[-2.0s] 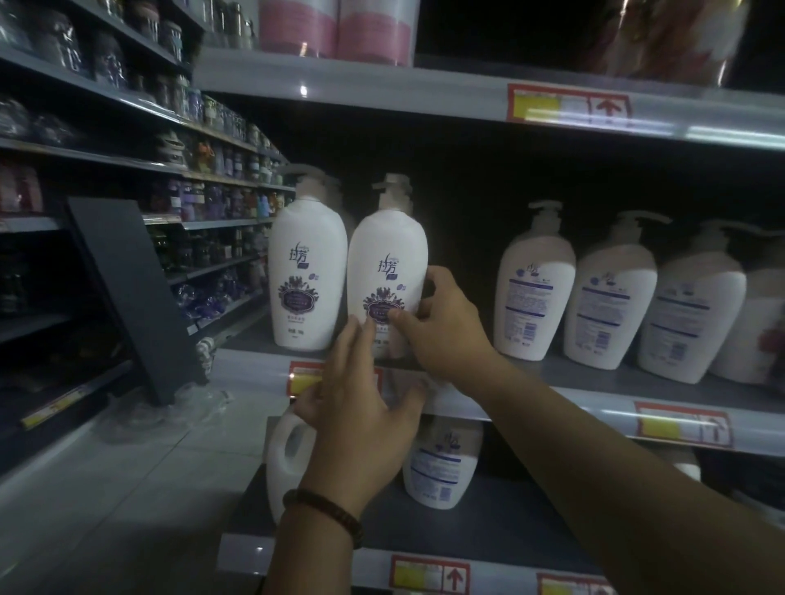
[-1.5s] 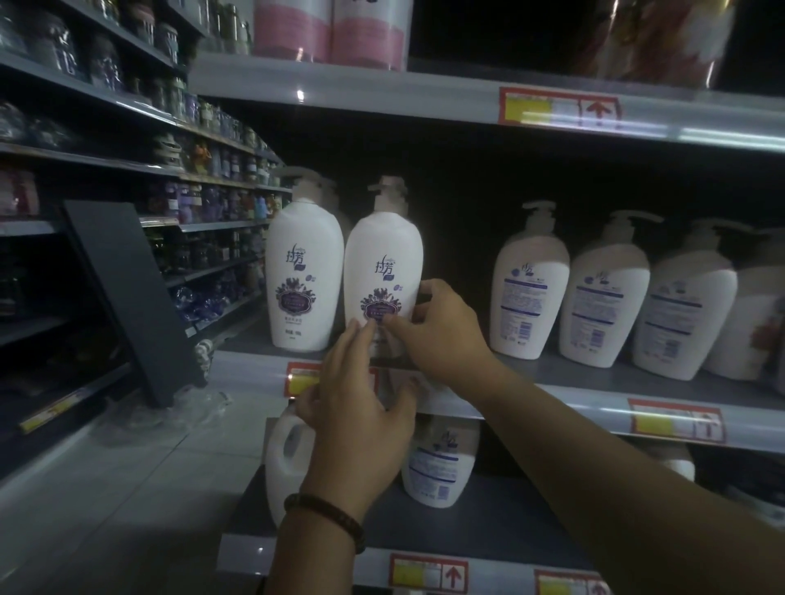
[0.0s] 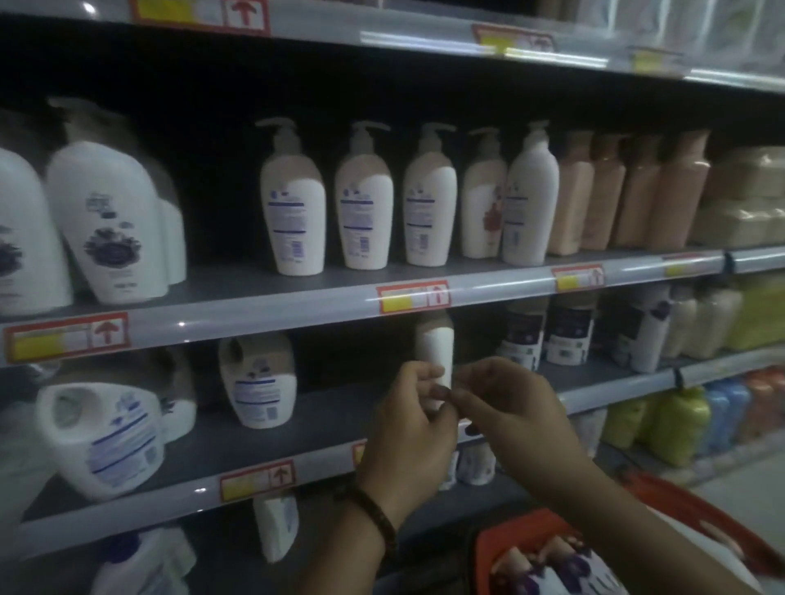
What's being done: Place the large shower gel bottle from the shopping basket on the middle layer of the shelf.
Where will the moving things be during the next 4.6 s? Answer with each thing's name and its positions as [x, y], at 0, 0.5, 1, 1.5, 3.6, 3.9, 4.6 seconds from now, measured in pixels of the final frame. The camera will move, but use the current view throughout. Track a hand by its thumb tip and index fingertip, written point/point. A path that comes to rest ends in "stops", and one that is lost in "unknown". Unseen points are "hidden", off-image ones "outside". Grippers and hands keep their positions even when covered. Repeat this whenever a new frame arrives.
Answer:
white pump bottle with purple flower label: hidden hidden [714, 556] [714, 556] [682, 534] [689, 541] [668, 534]
left hand: [453, 397]/[451, 372] [601, 473]/[595, 454] [664, 525]/[664, 512] [712, 573]/[707, 557] outside/[703, 572] [678, 564]/[672, 541] [643, 559]/[624, 492]
right hand: [448, 386]/[452, 382] [612, 463]/[614, 458] [731, 507]/[733, 502] outside/[781, 575] [673, 571]/[707, 543] [690, 579]/[698, 558] [665, 559]/[660, 504]

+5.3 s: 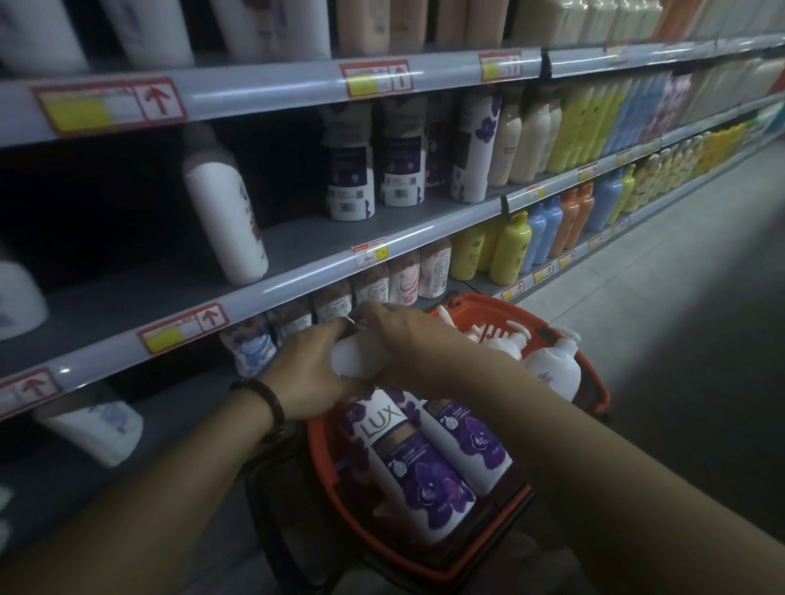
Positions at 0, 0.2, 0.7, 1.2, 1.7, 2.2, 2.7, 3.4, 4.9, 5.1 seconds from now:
white pump bottle with purple flower label: [359, 355] [321, 332] [244, 244] [64, 147] outside outside outside outside outside outside
left hand: [376, 387]/[364, 339] [353, 355]/[334, 315] [275, 268]/[250, 239] [97, 173]/[86, 146] outside outside outside outside outside outside
right hand: [383, 373]/[367, 321] [363, 341]/[320, 295] [290, 260]/[313, 213] [141, 229]/[145, 149] outside outside outside outside outside outside

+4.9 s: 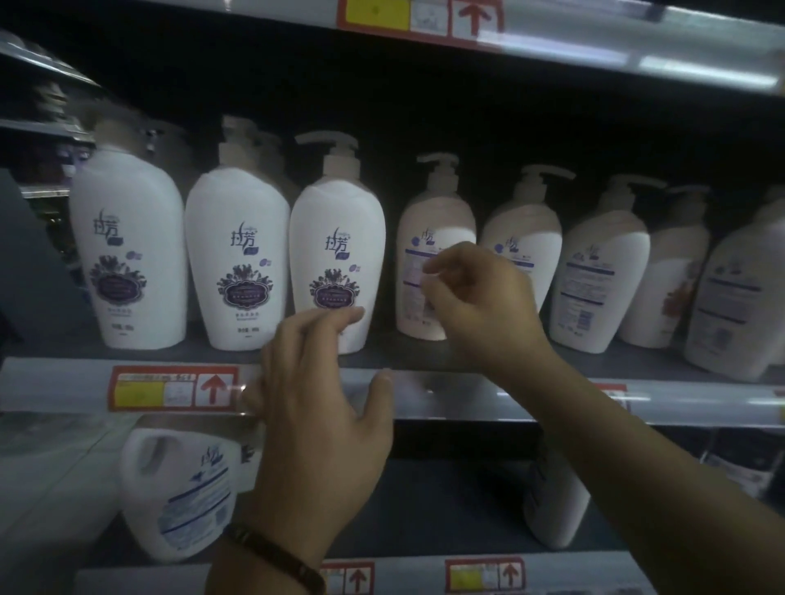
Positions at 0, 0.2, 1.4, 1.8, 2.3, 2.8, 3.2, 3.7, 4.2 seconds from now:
pale pink pump bottle with red flower label: [430, 245] [430, 245] [455, 249] [445, 252] [451, 260] [471, 255] stops
pale pink pump bottle with red flower label: [525, 243] [525, 243] [525, 243] [525, 243] [525, 243] [525, 243] [522, 256] [542, 254] [536, 259]
left hand: [388, 377]/[364, 316] [443, 374]/[424, 315] [477, 263]/[425, 250] [437, 262]/[408, 251] [430, 257]/[414, 247] [494, 300]/[433, 254] [532, 313]/[509, 276] [541, 288]/[521, 282] [516, 270]/[505, 288]
right hand: [428, 277]/[427, 271] [468, 294]/[475, 296] [461, 337]/[447, 302] [477, 327]/[469, 291] [504, 307]/[511, 278] [522, 314]/[542, 302] [523, 320]/[538, 315] [532, 323]/[529, 314] [541, 318]/[542, 306]

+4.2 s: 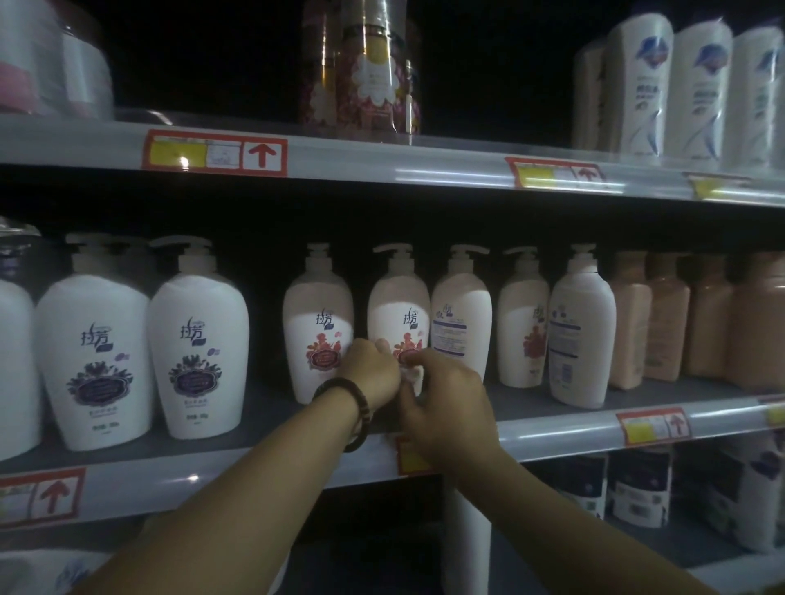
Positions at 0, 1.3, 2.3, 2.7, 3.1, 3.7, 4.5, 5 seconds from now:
left hand: [381, 333]/[380, 350] [358, 377]/[290, 325] [370, 358]/[302, 312] [470, 365]/[451, 328] [476, 374]/[457, 332] [473, 371]/[455, 357] [454, 371]/[454, 376] [461, 374]/[456, 368]
right hand: [396, 376]/[402, 364] [382, 371]/[425, 331] [432, 353]/[460, 334] [462, 364]/[477, 348] [474, 364]/[481, 352] [469, 361]/[489, 333] [452, 367]/[480, 353] [472, 364]/[496, 346]

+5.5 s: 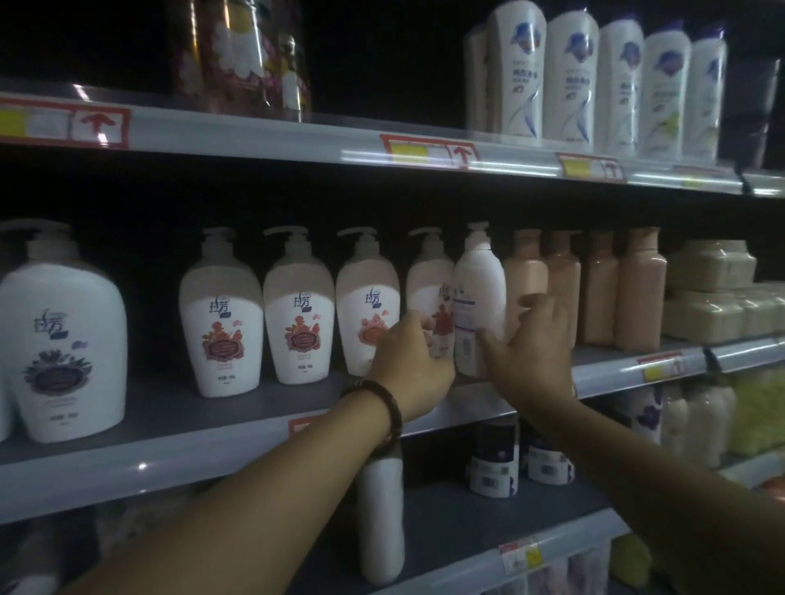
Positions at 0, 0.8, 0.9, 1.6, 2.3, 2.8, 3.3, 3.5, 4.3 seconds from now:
large pale pink pump bottle with red flower label: [478, 307] [463, 296] [459, 295] [432, 309] [307, 318] [231, 321] [207, 324] [206, 322] [214, 328]
left hand: [449, 352]/[438, 322] [484, 342]/[450, 313] [481, 339]/[445, 315] [432, 337]/[410, 315] [302, 357]/[279, 307] [233, 380]/[197, 312] [212, 387]/[151, 303] [222, 391]/[155, 301] [406, 353]/[413, 327]
right hand: [480, 329]/[519, 299] [474, 347]/[471, 328] [472, 346]/[469, 325] [437, 328]/[449, 317] [311, 367]/[344, 327] [230, 376]/[282, 331] [212, 383]/[260, 336] [214, 389]/[260, 337] [413, 332]/[456, 306]

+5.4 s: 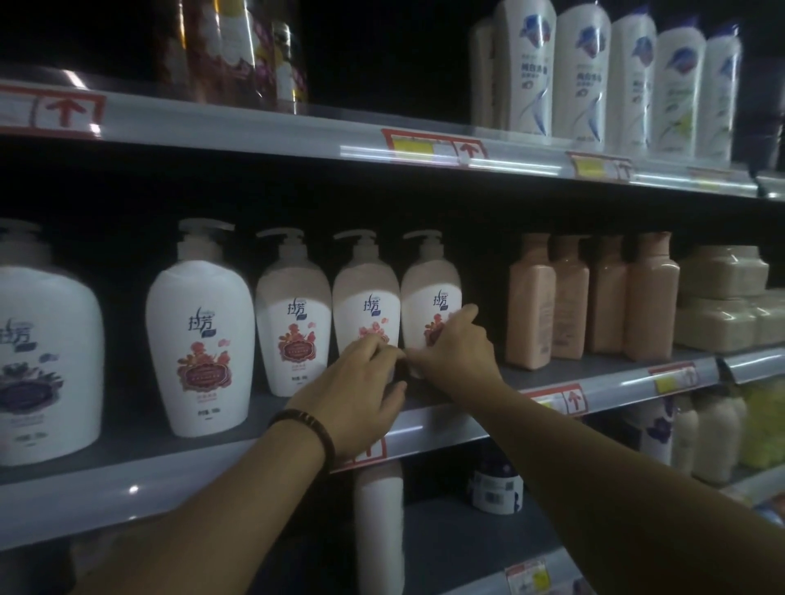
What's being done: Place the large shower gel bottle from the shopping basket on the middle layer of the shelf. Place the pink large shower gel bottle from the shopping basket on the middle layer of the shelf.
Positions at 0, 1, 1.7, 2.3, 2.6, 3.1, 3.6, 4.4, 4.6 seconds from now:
left hand: [407, 379]/[407, 356] [449, 403]/[448, 395] outside outside outside outside outside outside outside
right hand: [393, 355]/[450, 322] [442, 399]/[448, 387] outside outside outside outside outside outside outside

